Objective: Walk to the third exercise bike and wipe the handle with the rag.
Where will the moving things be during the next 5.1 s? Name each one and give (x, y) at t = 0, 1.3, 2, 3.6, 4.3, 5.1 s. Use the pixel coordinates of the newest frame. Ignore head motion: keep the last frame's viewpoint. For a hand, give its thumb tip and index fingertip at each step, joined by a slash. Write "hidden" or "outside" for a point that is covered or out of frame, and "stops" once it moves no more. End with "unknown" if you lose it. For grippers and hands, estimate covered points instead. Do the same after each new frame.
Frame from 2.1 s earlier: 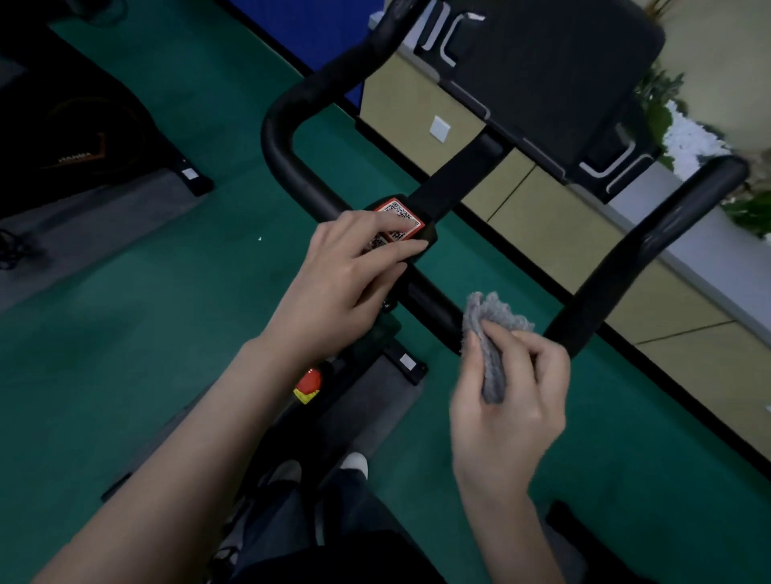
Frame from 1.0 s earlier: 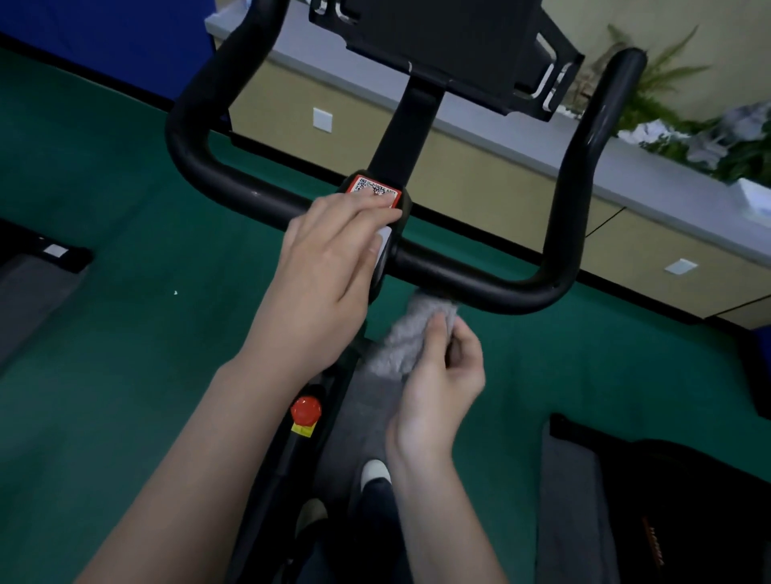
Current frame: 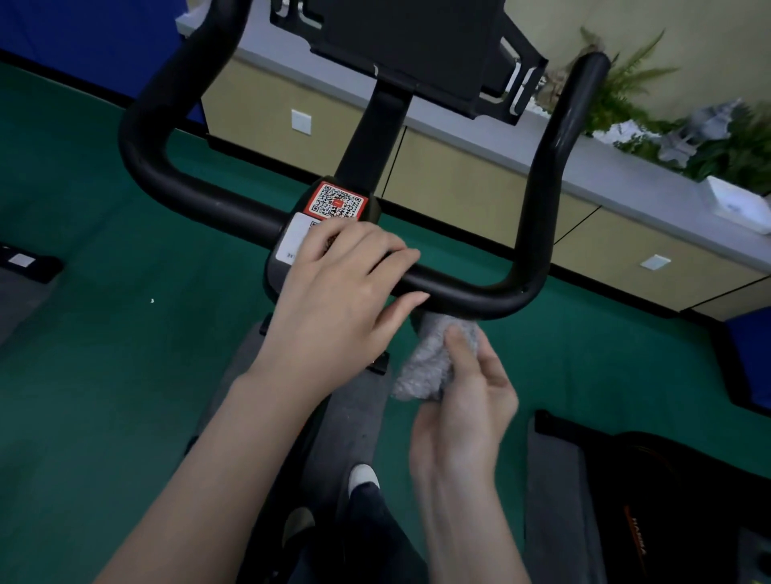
gray rag: (432, 356) (463, 267) (456, 254) (519, 305) (527, 234) (524, 260)
left hand: (418, 283)/(406, 250) (421, 283)/(409, 251) (422, 281)/(408, 254) (479, 280)/(451, 277) (510, 283)/(476, 284) (514, 282)/(468, 279)
right hand: (442, 327)/(452, 316) (457, 271)/(449, 254) (452, 255)/(431, 259) (525, 304)/(532, 289) (532, 243)/(516, 234) (480, 277)/(488, 283)

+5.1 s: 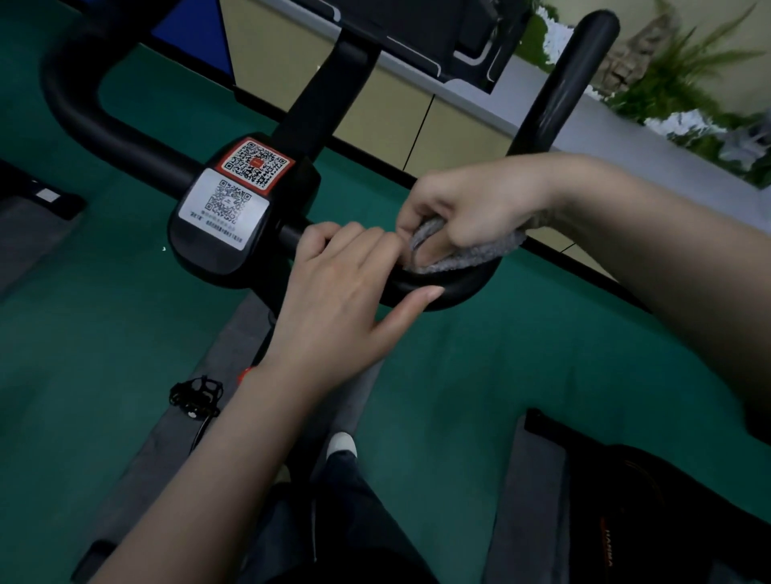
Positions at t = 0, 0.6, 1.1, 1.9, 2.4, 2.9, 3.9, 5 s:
gray rag: (464, 250) (463, 219) (511, 270) (463, 297) (475, 303) (531, 229) (494, 167) (550, 178)
left hand: (438, 274)/(400, 264) (436, 275)/(397, 270) (432, 272)/(394, 265) (433, 269)/(399, 265) (483, 260)/(447, 239) (502, 255)/(466, 230) (503, 252)/(461, 237) (540, 189)/(499, 141)
right hand: (417, 264)/(419, 271) (465, 216)/(450, 214) (516, 272)/(532, 257) (479, 269)/(469, 246) (469, 271)/(459, 248) (524, 232)/(534, 207) (472, 172)/(468, 168) (555, 174)/(564, 162)

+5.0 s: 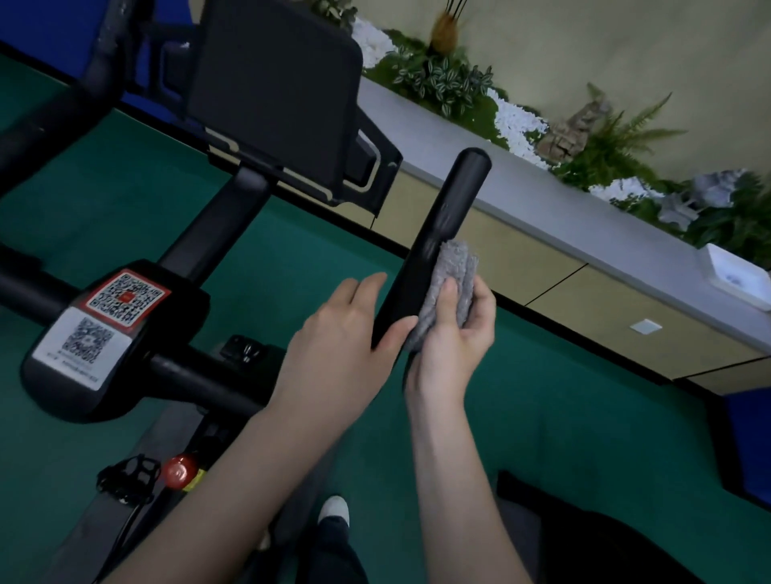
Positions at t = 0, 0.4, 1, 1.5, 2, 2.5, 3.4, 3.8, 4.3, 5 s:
gray rag: (446, 287) (428, 307) (431, 307) (487, 201) (435, 188) (398, 255) (425, 190) (473, 147) (484, 167) (447, 283)
left hand: (417, 313)/(386, 261) (419, 310)/(409, 269) (417, 312)/(404, 272) (418, 310)/(404, 272) (419, 311)/(398, 277) (419, 308)/(397, 271) (419, 312)/(400, 274) stops
right hand: (449, 284)/(458, 272) (423, 297)/(423, 283) (432, 283)/(429, 265) (485, 198)/(493, 178) (425, 214)/(415, 207) (397, 248)/(390, 249) (427, 186)/(415, 199) (448, 148)/(435, 161) (497, 163)/(487, 150) (448, 266)/(438, 254)

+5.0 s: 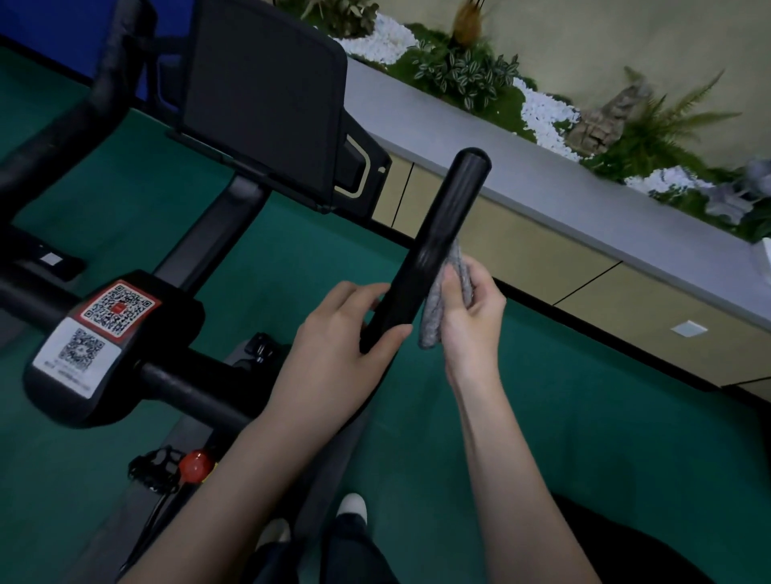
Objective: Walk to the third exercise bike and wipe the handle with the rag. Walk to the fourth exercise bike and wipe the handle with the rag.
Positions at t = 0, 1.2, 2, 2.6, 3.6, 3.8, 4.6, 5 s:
gray rag: (446, 289) (649, 481) (769, 525) (684, 308) (629, 158) (576, 129) (420, 58) (370, 15)
left hand: (409, 323)/(395, 282) (554, 435)/(545, 377) (488, 458)/(464, 428) (526, 318)/(502, 297) (531, 194)/(502, 184) (492, 174)/(464, 167) (378, 134)/(351, 141) (340, 81)/(312, 88)
right hand: (447, 272)/(435, 259) (665, 483)/(655, 461) outside (687, 306)/(682, 294) (626, 153)/(625, 143) (574, 126)/(571, 113) (418, 53)/(408, 50) (367, 7)/(357, 8)

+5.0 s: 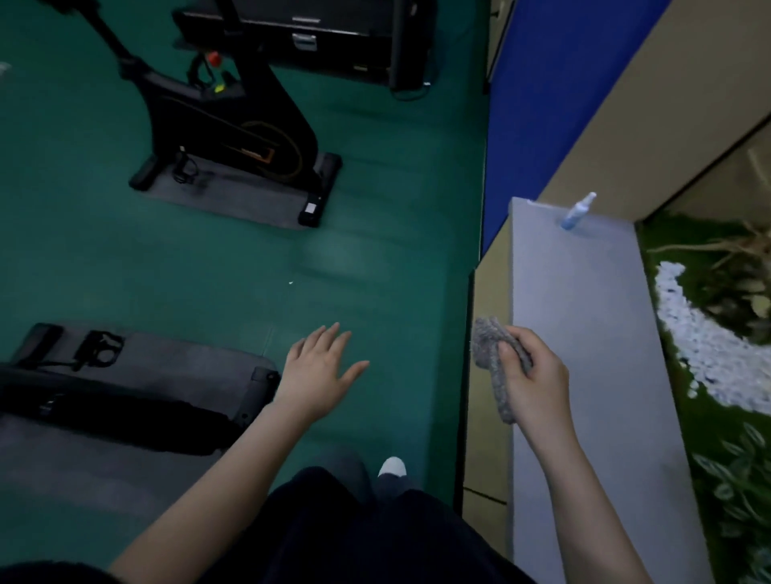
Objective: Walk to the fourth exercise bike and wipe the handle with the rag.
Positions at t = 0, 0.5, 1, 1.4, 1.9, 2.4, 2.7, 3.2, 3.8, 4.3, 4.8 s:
gray rag: (494, 356) (421, 224) (305, 137) (252, 86) (191, 48) (39, 40) outside outside outside outside outside
left hand: (364, 357)/(346, 324) (324, 259)/(306, 243) (234, 200)/(212, 197) (199, 167)/(174, 173) (153, 134)/(126, 147) (38, 132)/(10, 148) outside outside outside outside/(31, 218) outside
right hand: (501, 345)/(489, 331) (424, 214)/(415, 206) (304, 133)/(297, 125) (251, 83)/(242, 77) (190, 47)/(181, 43) (36, 38)/(24, 35) outside outside outside outside outside

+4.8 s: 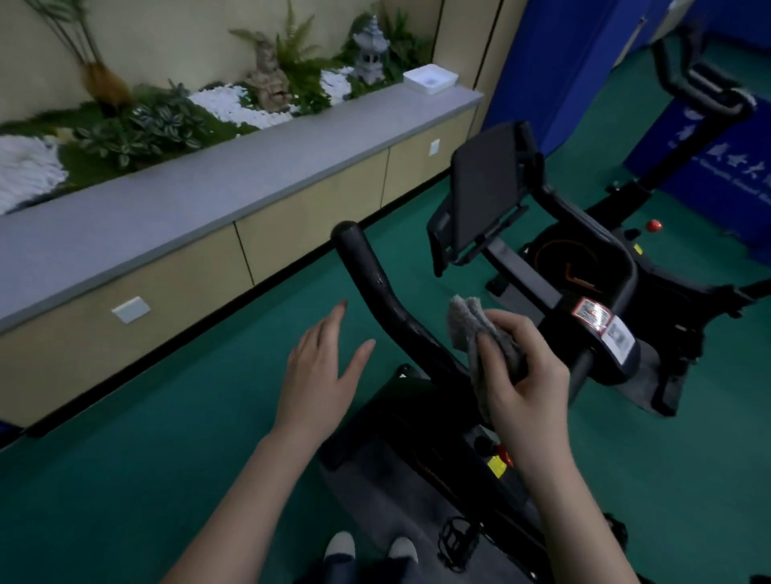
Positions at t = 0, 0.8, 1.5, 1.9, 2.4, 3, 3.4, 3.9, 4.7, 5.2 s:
gray rag: (477, 340) (352, 223) (376, 281) (347, 274) (335, 292) (354, 309) (362, 287) (361, 231) (402, 300) (381, 272)
left hand: (371, 343)/(343, 298) (357, 275)/(342, 244) (351, 298)/(346, 261) (376, 301)/(369, 287) (393, 312)/(383, 305) (400, 323)/(391, 319) (385, 312)/(374, 300) (383, 304)/(370, 285) (348, 284)/(329, 267) (349, 240)/(342, 230)
right hand: (479, 335)/(473, 321) (353, 209)/(333, 208) (378, 289)/(370, 269) (369, 280)/(351, 279) (341, 300)/(333, 299) (351, 317)/(342, 315) (365, 284)/(358, 285) (356, 211)/(341, 219) (401, 285)/(395, 296) (380, 266)/(380, 252)

